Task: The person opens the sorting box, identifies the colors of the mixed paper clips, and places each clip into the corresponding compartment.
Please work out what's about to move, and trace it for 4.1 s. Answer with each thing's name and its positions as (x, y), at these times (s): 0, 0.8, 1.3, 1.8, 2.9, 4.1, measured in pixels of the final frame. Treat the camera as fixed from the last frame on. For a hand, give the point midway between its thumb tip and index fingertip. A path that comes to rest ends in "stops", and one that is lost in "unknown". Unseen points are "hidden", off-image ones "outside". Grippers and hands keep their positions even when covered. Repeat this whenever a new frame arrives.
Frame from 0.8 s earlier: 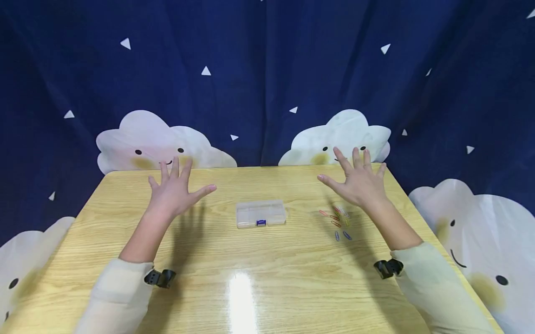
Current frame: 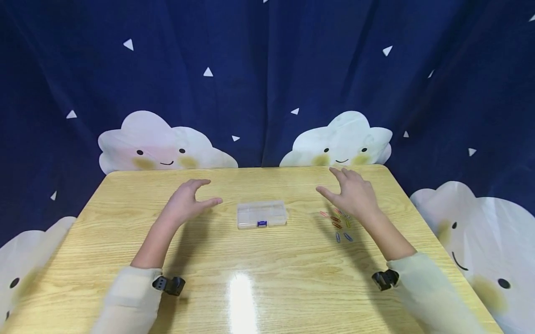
left hand: (218, 190) (230, 205) (236, 212) (242, 211) (245, 213) (246, 213)
right hand: (327, 178) (310, 195) (301, 204) (293, 209) (281, 216) (269, 221)

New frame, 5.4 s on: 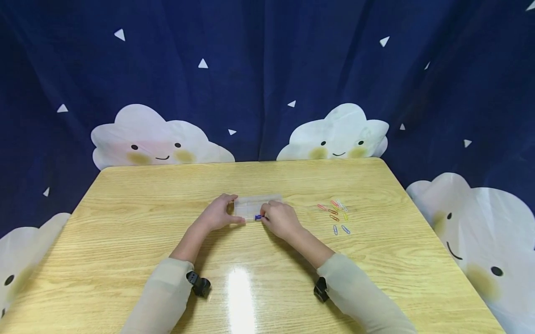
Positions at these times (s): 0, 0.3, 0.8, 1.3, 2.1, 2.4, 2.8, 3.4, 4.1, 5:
right hand: (265, 217) (265, 218) (267, 218) (267, 219) (265, 225) (265, 226) (266, 225) (282, 209) (282, 207) (282, 196)

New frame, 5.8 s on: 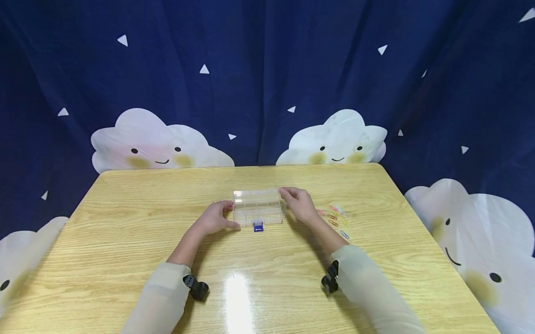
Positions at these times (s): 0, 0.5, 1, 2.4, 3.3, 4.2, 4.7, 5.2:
right hand: (282, 189) (282, 187) (281, 185) (281, 191) (290, 191) (317, 192) (329, 193) (340, 197)

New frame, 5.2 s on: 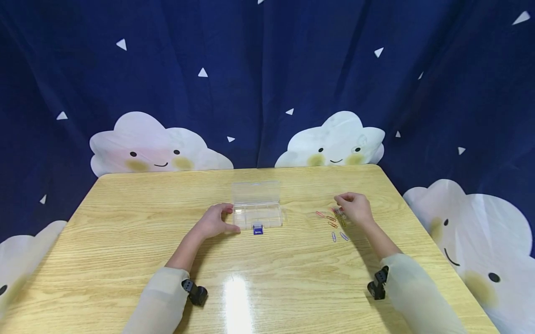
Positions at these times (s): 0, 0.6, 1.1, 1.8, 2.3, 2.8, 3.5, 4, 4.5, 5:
white paper clip: (340, 213) (340, 213) (340, 213) (341, 215) (341, 213) (339, 210) (328, 205) (321, 205) (314, 205) (304, 205)
right hand: (338, 198) (348, 201) (349, 208) (345, 215) (346, 214) (345, 208) (333, 206) (327, 206) (319, 206) (309, 207)

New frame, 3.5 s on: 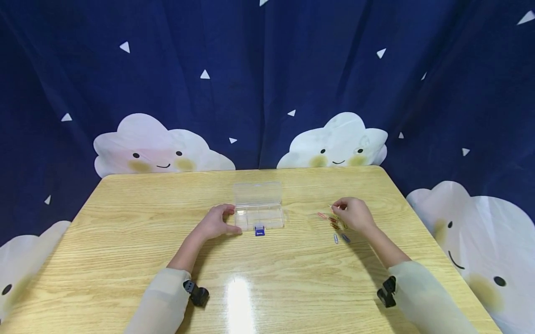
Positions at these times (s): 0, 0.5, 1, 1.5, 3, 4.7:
white paper clip: (330, 206) (323, 206) (315, 206) (306, 206) (273, 211) (246, 218)
right hand: (335, 208) (329, 208) (320, 207) (311, 208) (279, 213) (251, 218)

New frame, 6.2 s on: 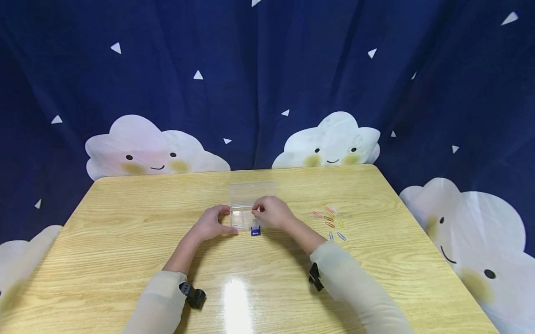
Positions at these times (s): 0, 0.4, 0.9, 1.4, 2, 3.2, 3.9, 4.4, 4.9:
right hand: (255, 213) (272, 204) (294, 202) (314, 201) (337, 204) (338, 212) stops

